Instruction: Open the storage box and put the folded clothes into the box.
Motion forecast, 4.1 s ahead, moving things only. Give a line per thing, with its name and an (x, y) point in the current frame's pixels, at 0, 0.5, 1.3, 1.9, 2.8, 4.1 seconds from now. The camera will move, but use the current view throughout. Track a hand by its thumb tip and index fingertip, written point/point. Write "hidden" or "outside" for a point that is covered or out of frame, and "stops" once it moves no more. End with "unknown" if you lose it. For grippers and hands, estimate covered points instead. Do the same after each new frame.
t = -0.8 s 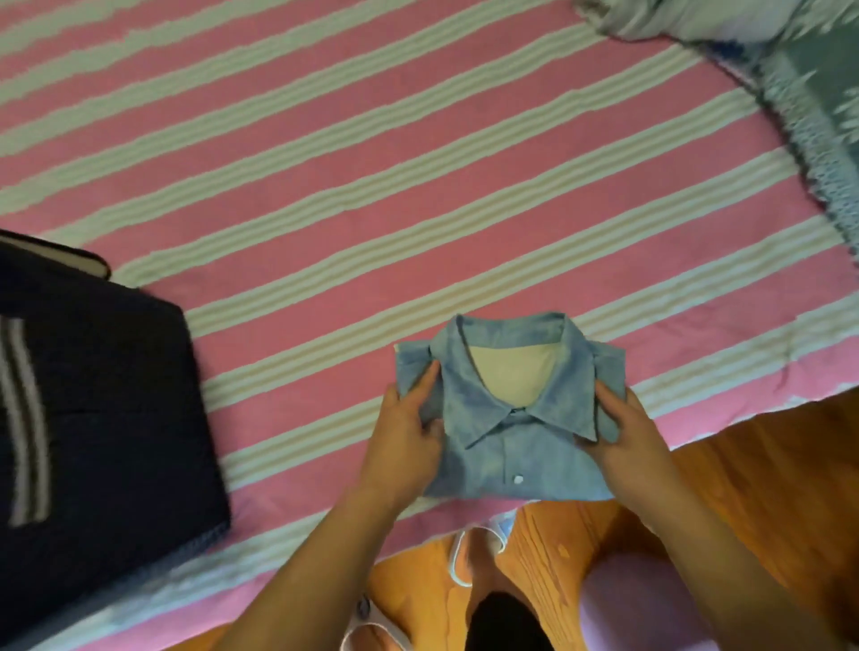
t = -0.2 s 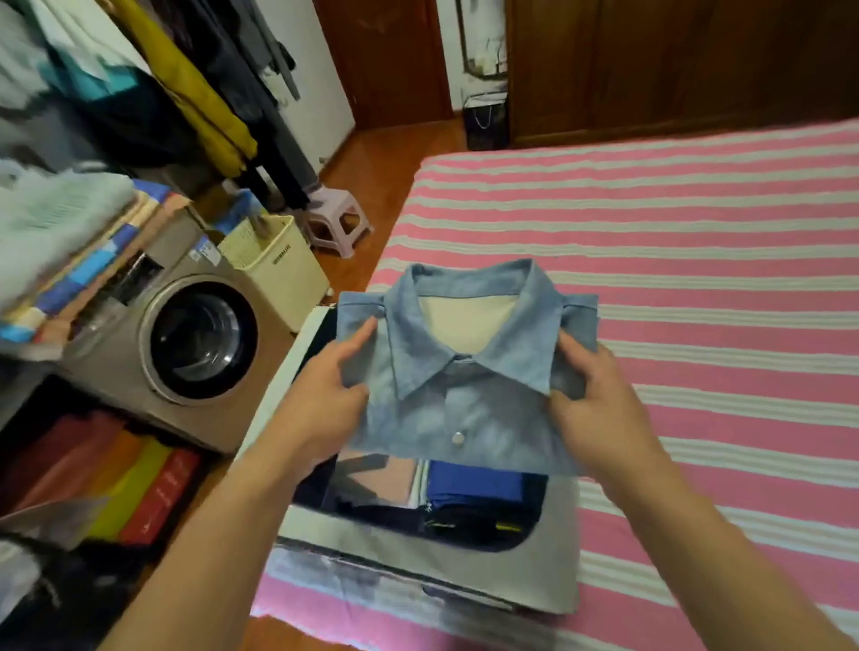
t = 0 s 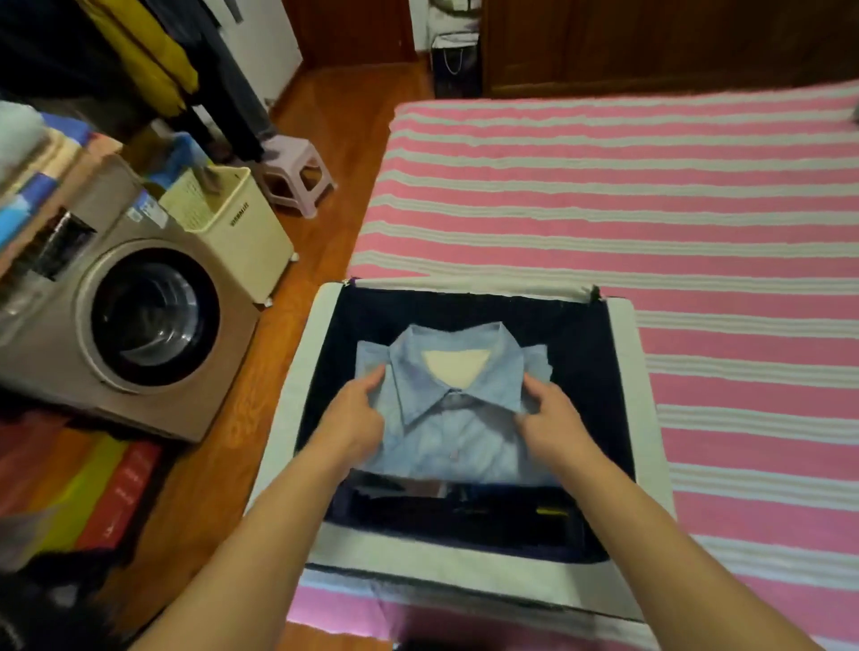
folded light blue collared shirt: (454, 407) (447, 430) (452, 428) (439, 404) (439, 404) hidden
grey fabric storage box lid with navy zipper trim: (470, 287) (470, 287) (470, 287) (468, 304) (467, 228) (453, 404)
left hand: (369, 420)/(385, 362) (389, 448)/(402, 400) (448, 418)/(444, 387) (332, 278)/(347, 272) (344, 189)/(352, 193) (300, 493)/(307, 496)
right hand: (514, 412)/(494, 370) (509, 454)/(493, 412) (466, 432)/(477, 401) (572, 253)/(575, 264) (561, 188)/(557, 197) (609, 306)/(586, 293)

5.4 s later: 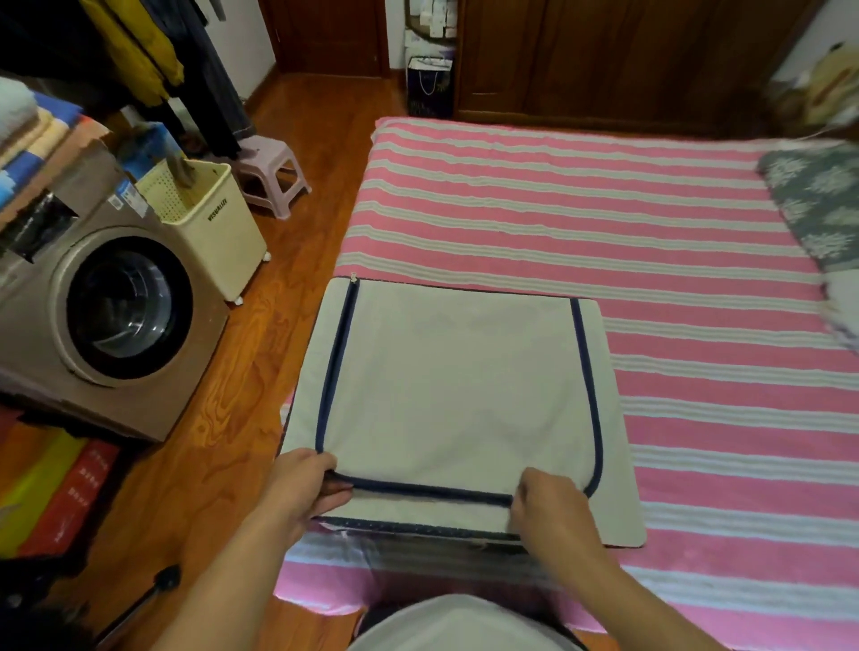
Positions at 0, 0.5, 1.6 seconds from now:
grey fabric storage box lid with navy zipper trim: (456, 389) (433, 395) (433, 395)
left hand: (337, 465)/(339, 466) (296, 389)/(292, 398) (296, 401)/(304, 402)
right hand: (528, 494)/(526, 508) (361, 291)/(359, 291) (410, 500)/(411, 507)

